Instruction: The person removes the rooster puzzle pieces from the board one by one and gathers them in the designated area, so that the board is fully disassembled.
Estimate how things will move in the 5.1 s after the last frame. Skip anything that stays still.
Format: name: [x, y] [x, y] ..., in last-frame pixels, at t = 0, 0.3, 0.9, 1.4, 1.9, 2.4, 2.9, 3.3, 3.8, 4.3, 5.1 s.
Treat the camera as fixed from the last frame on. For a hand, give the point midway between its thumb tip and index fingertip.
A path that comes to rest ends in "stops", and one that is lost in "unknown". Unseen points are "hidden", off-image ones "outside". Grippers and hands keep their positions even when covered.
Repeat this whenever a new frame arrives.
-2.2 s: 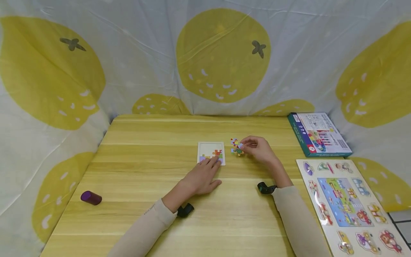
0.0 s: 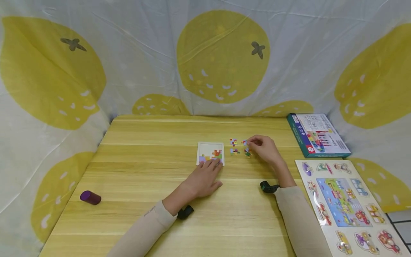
orange-red puzzle piece: [216, 153] [216, 153] [216, 153] [217, 152] [217, 153] [216, 153] [216, 153] [216, 152] [231, 148] [249, 146] [260, 153]
right hand: [243, 143] [233, 143] [216, 148] [214, 149] [213, 150] [213, 150] [212, 150] [213, 150] [227, 144] [247, 144] [259, 151]

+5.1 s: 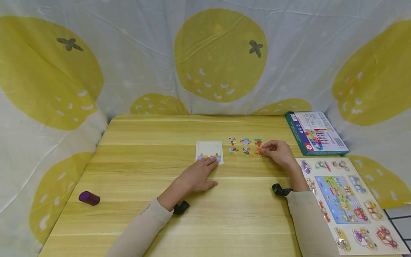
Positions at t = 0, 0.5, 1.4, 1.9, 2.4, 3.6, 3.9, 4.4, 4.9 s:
right hand: [258, 150] [258, 151] [247, 146] [222, 148] [208, 149] [199, 153] stops

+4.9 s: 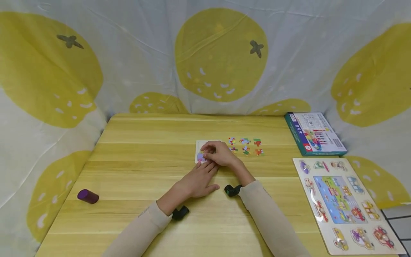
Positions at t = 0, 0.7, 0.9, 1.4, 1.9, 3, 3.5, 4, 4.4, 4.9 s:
purple corner puzzle piece: [201, 156] [223, 149] [228, 152] [233, 161] stops
right hand: [198, 153] [221, 147] [226, 150] [233, 158] [232, 159] [220, 151] [211, 152] [205, 154] stops

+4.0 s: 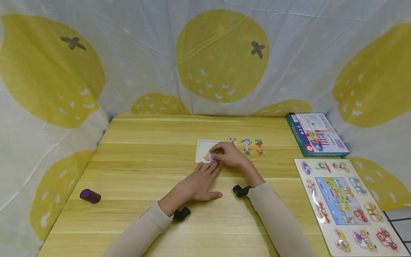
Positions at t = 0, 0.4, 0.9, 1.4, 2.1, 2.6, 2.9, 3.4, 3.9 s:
purple and yellow puzzle piece: [209, 158] [209, 158] [208, 158] [209, 157] [216, 153] [238, 155] [248, 160] [248, 163] [249, 163]
right hand: [206, 154] [205, 155] [205, 155] [204, 154] [212, 151] [234, 154] [243, 158] [247, 161] [247, 162]

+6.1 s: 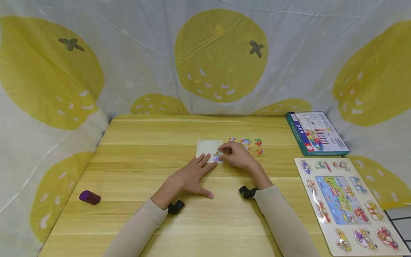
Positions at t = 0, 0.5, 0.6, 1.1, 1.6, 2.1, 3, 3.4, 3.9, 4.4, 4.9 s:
purple and green corner puzzle piece: [218, 158] [217, 158] [217, 158] [217, 158] [217, 158] [217, 157] [243, 153] [255, 157] [261, 162] stops
right hand: [214, 154] [212, 156] [212, 156] [213, 156] [214, 155] [213, 155] [239, 150] [252, 153] [260, 159] [261, 162] [261, 163]

